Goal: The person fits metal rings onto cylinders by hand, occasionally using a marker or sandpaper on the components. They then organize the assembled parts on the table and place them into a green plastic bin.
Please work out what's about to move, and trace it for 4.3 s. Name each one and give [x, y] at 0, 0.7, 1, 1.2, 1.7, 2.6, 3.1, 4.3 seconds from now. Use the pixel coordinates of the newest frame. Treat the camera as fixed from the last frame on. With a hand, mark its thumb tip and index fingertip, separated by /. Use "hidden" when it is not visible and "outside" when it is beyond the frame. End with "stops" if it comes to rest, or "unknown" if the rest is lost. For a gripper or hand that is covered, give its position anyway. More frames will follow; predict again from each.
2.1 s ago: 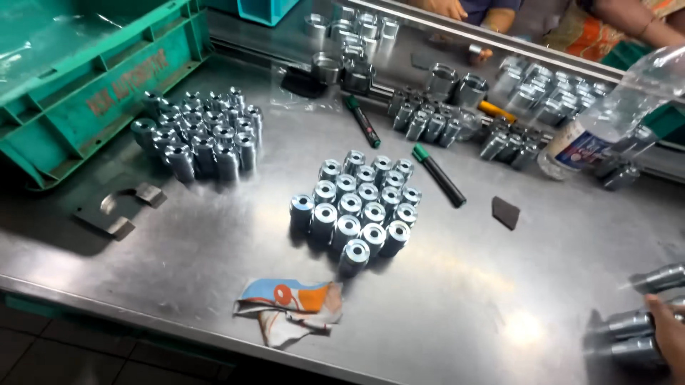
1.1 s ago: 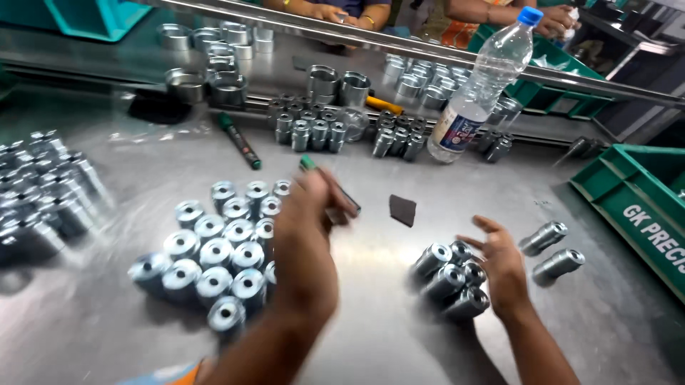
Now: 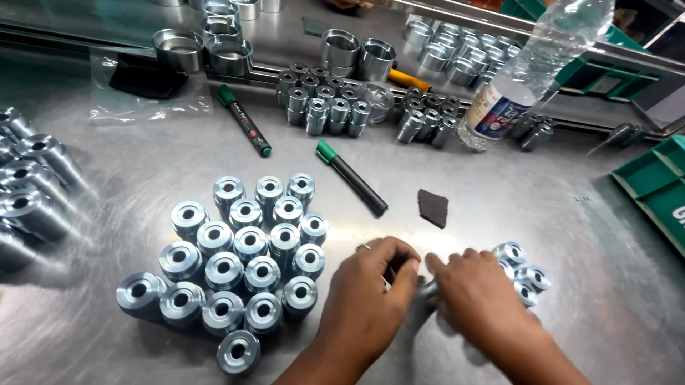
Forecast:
shiny steel cylinder: [430, 290] [407, 289] [404, 249] [402, 261] [392, 303] hidden hidden [340, 238]
shiny steel cylinder: [497, 265] [497, 265] hidden hidden hidden [408, 281] [417, 264] [392, 312]
shiny steel cylinder: [507, 255] [507, 255] [507, 255] [507, 255] [507, 255] [507, 255] hidden [459, 271]
left hand: [418, 270]/[416, 269] [410, 265]/[408, 262] [401, 267]/[395, 234] [399, 280]/[398, 243] [406, 324]/[398, 271] [412, 264]/[413, 259] [412, 282]/[404, 244] [385, 321]/[390, 291]
right hand: [438, 305]/[434, 268] [408, 249]/[400, 292] [420, 259]/[416, 240] [419, 287]/[420, 255] [452, 239]/[470, 208] [422, 249]/[410, 294] [430, 276]/[430, 251] [449, 290]/[464, 267]

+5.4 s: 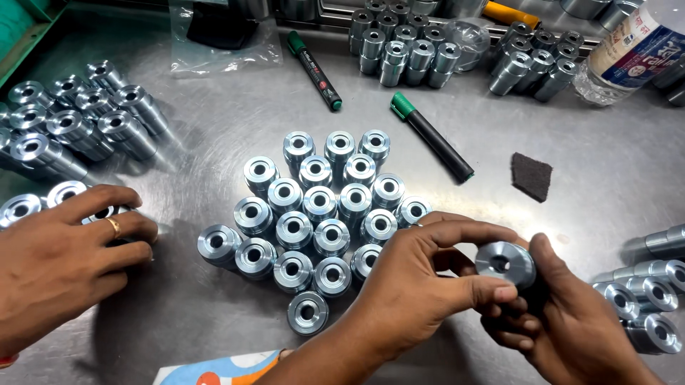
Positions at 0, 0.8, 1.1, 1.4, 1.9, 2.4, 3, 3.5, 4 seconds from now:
shiny steel cylinder: [614, 302] [614, 302] [614, 302] [590, 295] [535, 284] [492, 302] [521, 276] [508, 333] hidden
shiny steel cylinder: [506, 265] [512, 268] [479, 293] hidden hidden hidden hidden hidden hidden
shiny steel cylinder: [666, 274] [666, 274] [666, 274] [666, 274] [666, 274] [666, 274] [666, 274] [632, 266] [612, 262]
left hand: [512, 292]/[513, 241] [494, 302]/[497, 241] [496, 327]/[493, 273] [462, 334]/[477, 306] [439, 283]/[475, 207] [508, 297]/[499, 272] [503, 306]/[507, 252] [516, 366]/[524, 308] [441, 280]/[455, 258]
right hand: [552, 246]/[503, 289] [516, 308]/[533, 259] [527, 306]/[549, 251] [584, 315]/[590, 274] [513, 301]/[516, 270] [493, 247]/[482, 297] [524, 301]/[522, 259] [575, 272]/[594, 200] [617, 273]/[642, 259]

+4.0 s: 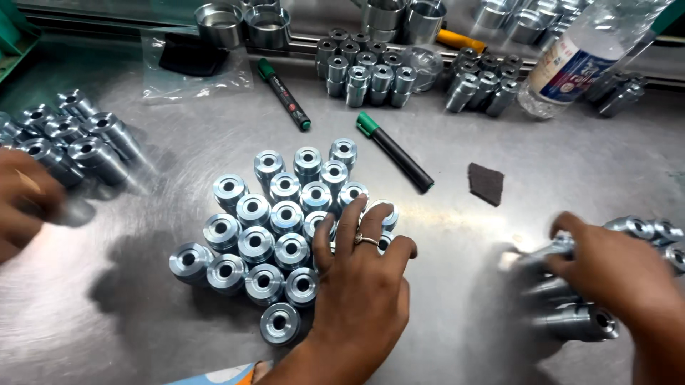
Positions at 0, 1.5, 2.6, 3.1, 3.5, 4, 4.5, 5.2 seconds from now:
shiny steel cylinder: [557, 287] hidden [442, 275] [453, 279] [432, 293] [391, 275] [384, 272] hidden
shiny steel cylinder: [580, 322] [580, 322] [580, 322] [580, 322] [580, 322] [510, 317] [454, 283] [407, 272]
shiny steel cylinder: [548, 252] [433, 298] hidden hidden [353, 277] [353, 277] hidden hidden
left hand: [393, 276]/[402, 255] [436, 322]/[441, 264] [442, 308]/[450, 258] [440, 309]/[440, 262] [440, 319]/[446, 271] [445, 348]/[441, 336] [408, 280]/[409, 238] [437, 313]/[435, 265]
right hand: [553, 262]/[573, 248] [469, 311]/[477, 250] [476, 246]/[437, 283] [475, 301]/[467, 247] [525, 295]/[525, 240] [527, 349]/[498, 302] [471, 245]/[447, 262] [470, 272]/[449, 266]

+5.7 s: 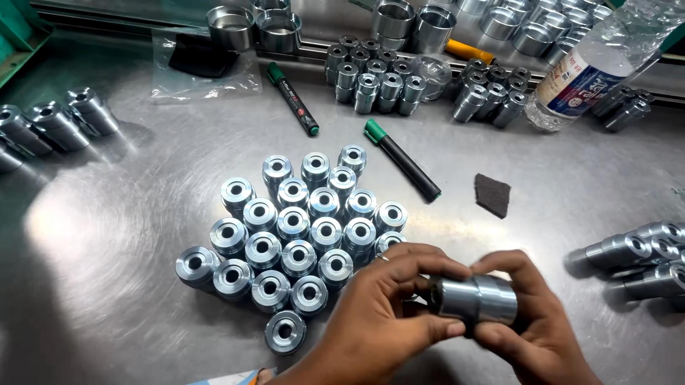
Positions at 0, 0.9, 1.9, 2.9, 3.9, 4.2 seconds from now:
shiny steel cylinder: [474, 299] outside hidden hidden hidden hidden
shiny steel cylinder: hidden [652, 240] [652, 240] [646, 261] [515, 261] [458, 262]
shiny steel cylinder: hidden hidden outside outside [649, 239] [614, 237]
shiny steel cylinder: hidden outside outside outside [626, 295] [589, 293]
left hand: [460, 330]/[466, 279] [495, 366]/[506, 361] [448, 162]/[416, 126] [448, 308]/[451, 277] [461, 259]/[476, 251] [450, 229]/[455, 216]
right hand: [498, 347]/[476, 275] [507, 286]/[489, 243] [543, 259]/[539, 240] outside [505, 255]/[503, 228] [465, 271]/[459, 240]

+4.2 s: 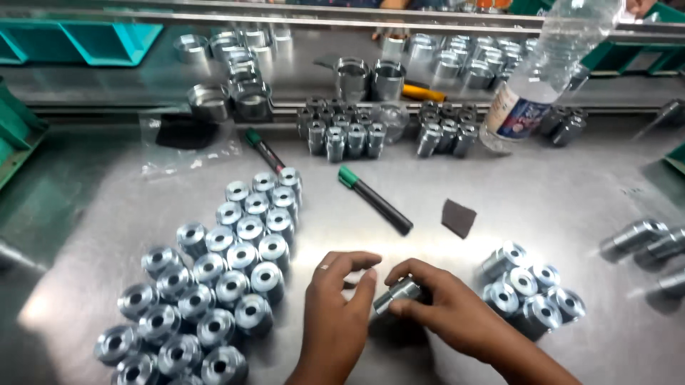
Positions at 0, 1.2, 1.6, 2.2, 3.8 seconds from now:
shiny steel cylinder: [396, 297] [396, 299] [350, 309] [317, 303] hidden
shiny steel cylinder: [503, 260] [503, 260] [475, 270] [404, 334] hidden
shiny steel cylinder: [500, 298] [500, 298] [500, 298] [500, 298] [485, 309]
left hand: [371, 273]/[376, 263] [393, 327]/[389, 283] [354, 325]/[360, 295] [411, 337]/[402, 310] [345, 339]/[339, 290]
right hand: [396, 304]/[391, 280] [410, 320]/[412, 278] [462, 275]/[478, 267] [409, 282]/[401, 325] [504, 327]/[470, 296]

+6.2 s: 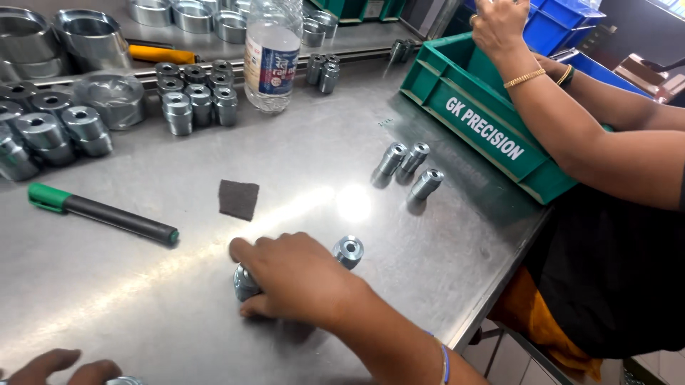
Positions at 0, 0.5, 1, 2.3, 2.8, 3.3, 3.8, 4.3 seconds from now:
shiny steel cylinder: [248, 282] [212, 327] outside outside hidden hidden hidden hidden
shiny steel cylinder: [282, 296] [282, 296] [282, 296] [282, 296] [124, 373] [165, 366] [135, 366] outside
right hand: [243, 315]/[243, 263] [221, 350]/[197, 320] [134, 332]/[113, 377] [170, 372]/[175, 301] [160, 384]/[139, 335] [182, 382]/[167, 334] [139, 368]/[151, 344] [152, 347]/outside

